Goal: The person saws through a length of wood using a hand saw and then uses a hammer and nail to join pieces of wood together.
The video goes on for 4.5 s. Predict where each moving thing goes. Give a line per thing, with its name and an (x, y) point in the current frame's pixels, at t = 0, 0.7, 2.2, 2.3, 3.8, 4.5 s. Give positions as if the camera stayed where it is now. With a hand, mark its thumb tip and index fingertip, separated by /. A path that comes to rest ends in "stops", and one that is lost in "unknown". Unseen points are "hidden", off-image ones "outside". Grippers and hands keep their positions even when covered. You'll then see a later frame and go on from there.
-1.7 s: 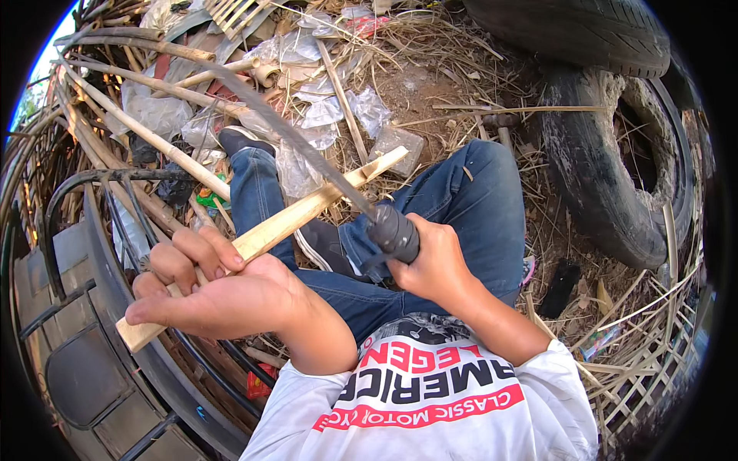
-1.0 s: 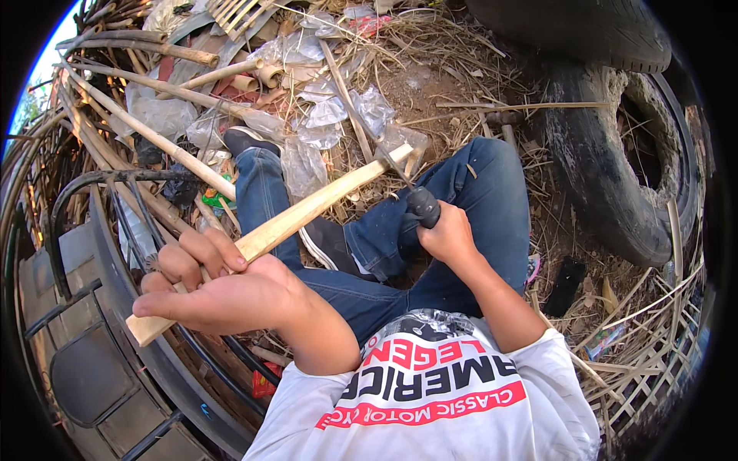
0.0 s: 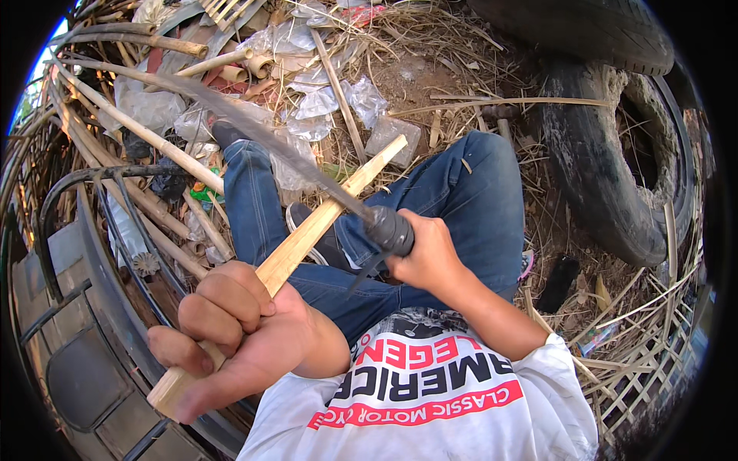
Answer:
machete with black handle: (309, 171) (325, 170) (375, 156) (375, 160) (333, 129) (397, 135)
flat split bamboo stick: (302, 242) (310, 239) (311, 221) (309, 224) (219, 147) (345, 93)
left hand: (162, 409)/(204, 340) (168, 414)/(209, 356) (157, 372)/(207, 330) (156, 369)/(207, 330) (99, 412)/(62, 346) (94, 411)/(68, 355)
right hand: (388, 249)/(393, 230) (390, 253)/(396, 233) (414, 233)/(422, 222) (413, 236)/(421, 224) (389, 208)/(393, 195) (410, 194)/(417, 188)

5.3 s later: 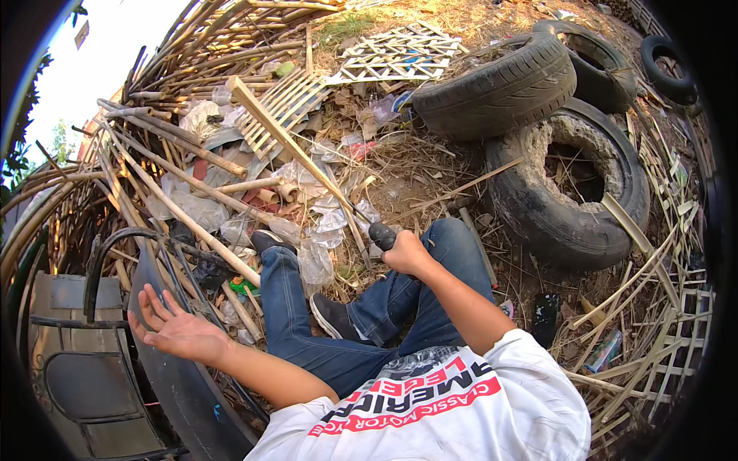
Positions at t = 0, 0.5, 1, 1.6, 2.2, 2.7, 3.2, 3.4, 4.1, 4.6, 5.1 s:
machete with black handle: (360, 214) (374, 225) (374, 225) (379, 234) (377, 230) (348, 239) (350, 238) (350, 239) (327, 238) (347, 234) (356, 238)
flat split bamboo stick: (300, 157) (323, 166) (307, 177) (300, 183) (295, 214) (302, 219) (306, 224) stops
left hand: (139, 337)/(132, 305) (251, 203)/(211, 195) (287, 136)/(277, 144) (266, 147)/(270, 172) (237, 196)/(248, 213) (259, 217)/(248, 220) (262, 224)/(249, 229) (263, 224)/(250, 231) (265, 229)/(246, 237) (266, 224)/(249, 232) (269, 225)/(250, 233)
right hand: (395, 256)/(399, 253) (402, 260)/(409, 258) (402, 267)/(405, 269) (399, 272)/(405, 268) (390, 274)/(395, 267) (377, 283)/(381, 272) (377, 281)/(381, 274) (375, 280)/(379, 271) (373, 278)/(377, 271) (382, 277)/(387, 268) (381, 277)/(386, 267)

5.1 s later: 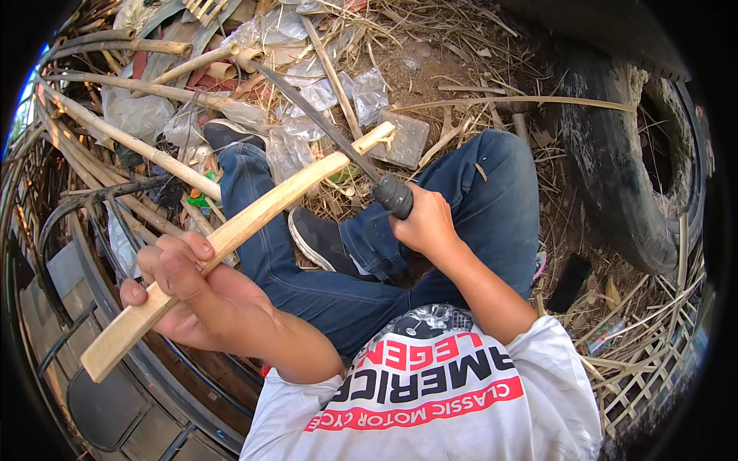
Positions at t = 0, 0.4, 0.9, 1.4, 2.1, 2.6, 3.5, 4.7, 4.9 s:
machete with black handle: (348, 148) (346, 142) (349, 142) (323, 107) (342, 111) (367, 120) (358, 96) (350, 136) (346, 129)
flat split bamboo stick: (256, 216) (257, 211) (254, 214) (180, 137) (259, 53) (313, 61) (300, 5) (231, 124) (214, 146)
left hand: (165, 256)/(142, 281) (174, 248)/(140, 279) (187, 250)/(147, 286) (102, 356)/(63, 327) (126, 376)/(56, 340) (131, 33)/(103, 33) (65, 346)/(58, 303) (201, 91)/(210, 140) (140, 136)/(190, 153)
right hand: (389, 215)/(396, 196) (391, 213)/(396, 195) (398, 205)/(402, 190) (390, 189)/(395, 179) (391, 175)/(403, 168) (406, 180)/(415, 174) (393, 167)/(402, 160) (397, 192)/(402, 197) (398, 193)/(402, 193)

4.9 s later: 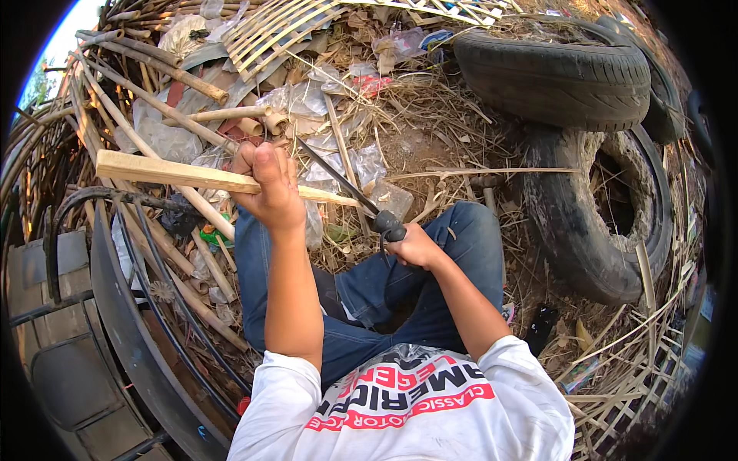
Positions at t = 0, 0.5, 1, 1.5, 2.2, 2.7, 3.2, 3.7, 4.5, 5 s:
machete with black handle: (355, 192) (377, 196) (382, 199) (387, 188) (378, 152) (385, 180) (408, 162) (402, 166) (409, 166) (434, 116)
flat split bamboo stick: (248, 184) (279, 199) (271, 199) (309, 120) (416, 30) (319, 135) (319, 135) (324, 134) (265, 180) (265, 198)
left hand: (251, 148)/(268, 174) (292, 153)/(294, 184) (273, 151)/(288, 181) (330, 113)/(263, 94) (138, 289)/(113, 254) (207, 204)/(161, 191) (350, 163)/(338, 166) (348, 156)/(340, 160) (306, 198)/(303, 192) (310, 236)/(306, 228)
right hand: (390, 247)/(393, 248) (393, 246)/(398, 238) (406, 246)/(412, 241) (406, 237)/(411, 232) (410, 210)/(415, 216) (414, 222)/(419, 227) (423, 228)/(423, 231) (416, 235)/(417, 236) (420, 223)/(422, 226) (447, 147)/(460, 150)

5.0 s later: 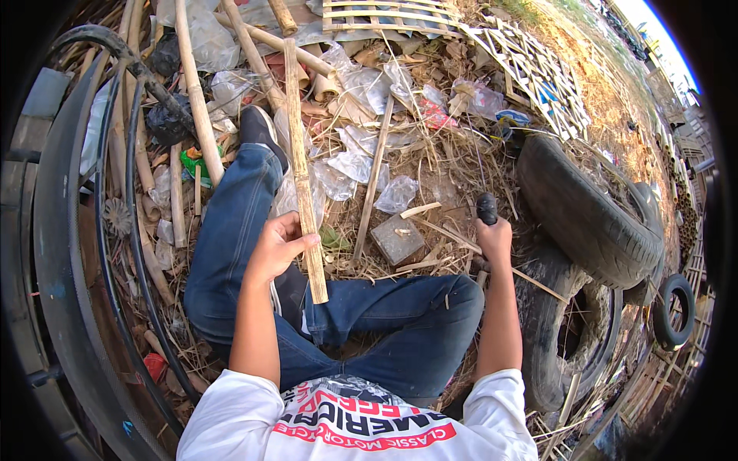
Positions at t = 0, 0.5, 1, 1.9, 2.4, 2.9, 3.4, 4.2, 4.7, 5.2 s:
flat split bamboo stick: (302, 175) (342, 158) (384, 173) (428, 232) (424, 238) (408, 225) (414, 231) (405, 252) stops
left hand: (319, 237)/(317, 227) (348, 237)/(346, 227) (400, 255)/(397, 245) (420, 303)/(430, 288) (413, 318)/(439, 298) (412, 323)/(429, 298) (413, 326)/(428, 299) (414, 323)/(424, 311) stops
right hand: (477, 221)/(484, 229) (480, 226)/(492, 219) (400, 306)/(393, 299) (414, 349)/(394, 339) (409, 364)/(397, 362) (394, 358)/(394, 357) (392, 360)/(393, 360) (396, 371)/(393, 369) stops

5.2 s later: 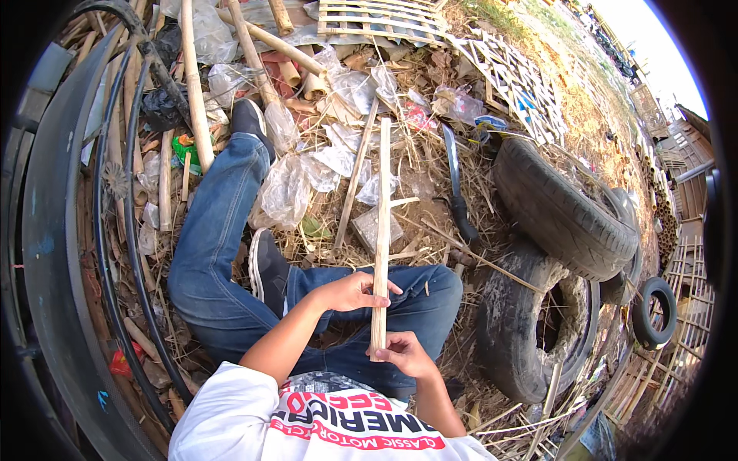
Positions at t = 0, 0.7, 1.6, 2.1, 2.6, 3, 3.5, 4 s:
flat split bamboo stick: (383, 230) (377, 231) (381, 235) (401, 237) (409, 218) (395, 217) (401, 216) (403, 215)
left hand: (390, 305)/(400, 295) (386, 304)/(396, 293) (390, 308)/(400, 297) (402, 296)/(389, 265) (478, 429)/(469, 406) (481, 431)/(472, 411) (478, 425)/(476, 404) (474, 426)/(480, 403)
right hand: (375, 353)/(371, 353) (374, 350)/(371, 350) (378, 354)/(373, 351) (397, 334)/(390, 330) (401, 300)/(397, 297) stops

